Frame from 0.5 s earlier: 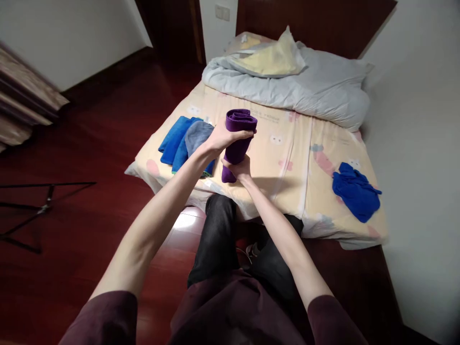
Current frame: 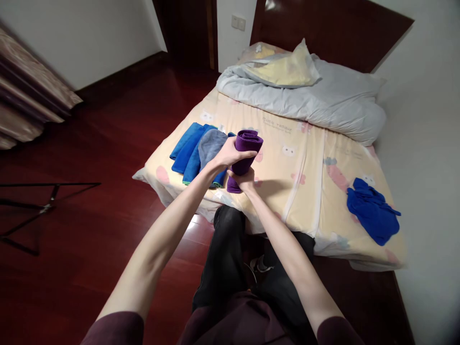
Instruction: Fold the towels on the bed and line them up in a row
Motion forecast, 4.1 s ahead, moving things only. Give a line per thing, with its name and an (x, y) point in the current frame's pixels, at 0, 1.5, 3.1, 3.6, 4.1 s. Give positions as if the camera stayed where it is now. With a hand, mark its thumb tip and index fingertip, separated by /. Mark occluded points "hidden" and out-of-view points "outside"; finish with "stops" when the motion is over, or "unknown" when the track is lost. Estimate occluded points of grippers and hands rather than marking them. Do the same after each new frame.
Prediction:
purple towel: (244, 159) (243, 158) (234, 158) stops
blue towel: (372, 209) (372, 209) (373, 202) (373, 200) (336, 253)
left hand: (257, 155)/(253, 143) (247, 154)/(229, 127) unknown
right hand: (228, 171)/(236, 170) (232, 178)/(251, 164) (361, 204)/(360, 200) (331, 220)/(322, 212) (287, 289)/(283, 284)

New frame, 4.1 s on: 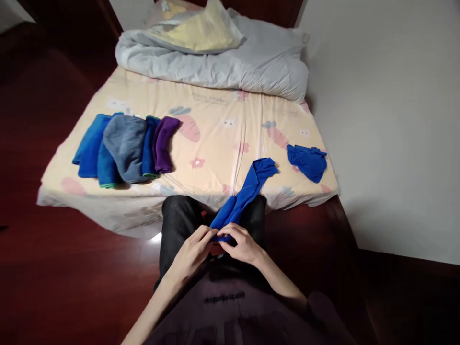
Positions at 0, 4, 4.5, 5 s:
blue towel: (243, 196) (236, 213) (248, 140) (233, 142)
left hand: (212, 242)/(221, 235) (110, 216)/(107, 222) (156, 103)/(156, 105) (177, 170)/(182, 170)

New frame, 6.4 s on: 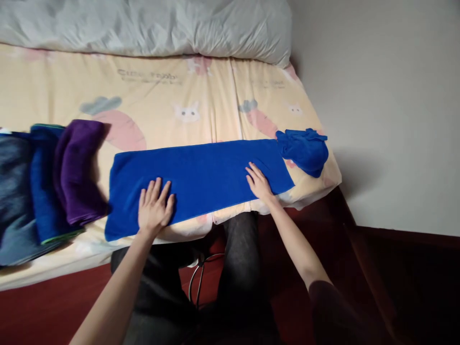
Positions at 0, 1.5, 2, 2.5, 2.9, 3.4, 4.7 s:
blue towel: (205, 179) (222, 177) (217, 174) (217, 174) (219, 173) (213, 178) (213, 178)
left hand: (173, 196)/(170, 181) (122, 153)/(121, 149) (135, 159)/(130, 148) (123, 167)/(120, 154) (127, 192)/(119, 177) (129, 242)/(113, 224) (207, 180)/(210, 172)

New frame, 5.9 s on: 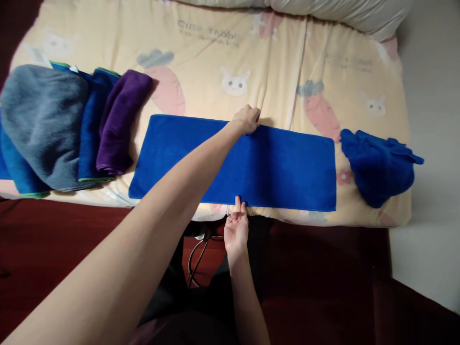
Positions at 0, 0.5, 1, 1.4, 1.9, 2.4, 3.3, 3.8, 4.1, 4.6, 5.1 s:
blue towel: (241, 163) (241, 168) (242, 194) (249, 229) hidden hidden (152, 34) (195, 152) (203, 159) (205, 169) (208, 165)
left hand: (259, 128)/(258, 120) (259, 119)/(259, 112) (254, 94)/(260, 91) unknown
right hand: (244, 203)/(241, 197) (242, 216)/(240, 211) (279, 273)/(272, 267) unknown

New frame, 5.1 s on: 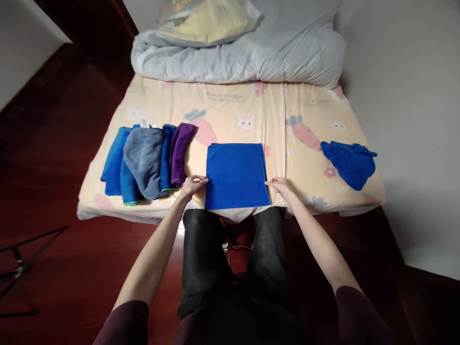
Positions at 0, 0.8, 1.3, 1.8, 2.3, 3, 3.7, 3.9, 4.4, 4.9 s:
left hand: (211, 180)/(205, 180) (211, 146)/(210, 146) (213, 142)/(212, 142) (210, 143)/(210, 141) (224, 150)/(221, 143) (230, 176)/(226, 164) (212, 211)/(217, 203) (209, 209)/(216, 203) (206, 206)/(214, 201) (209, 203)/(211, 199)
right hand: (263, 183)/(272, 184) (255, 144)/(262, 146) (262, 144)/(268, 144) unknown

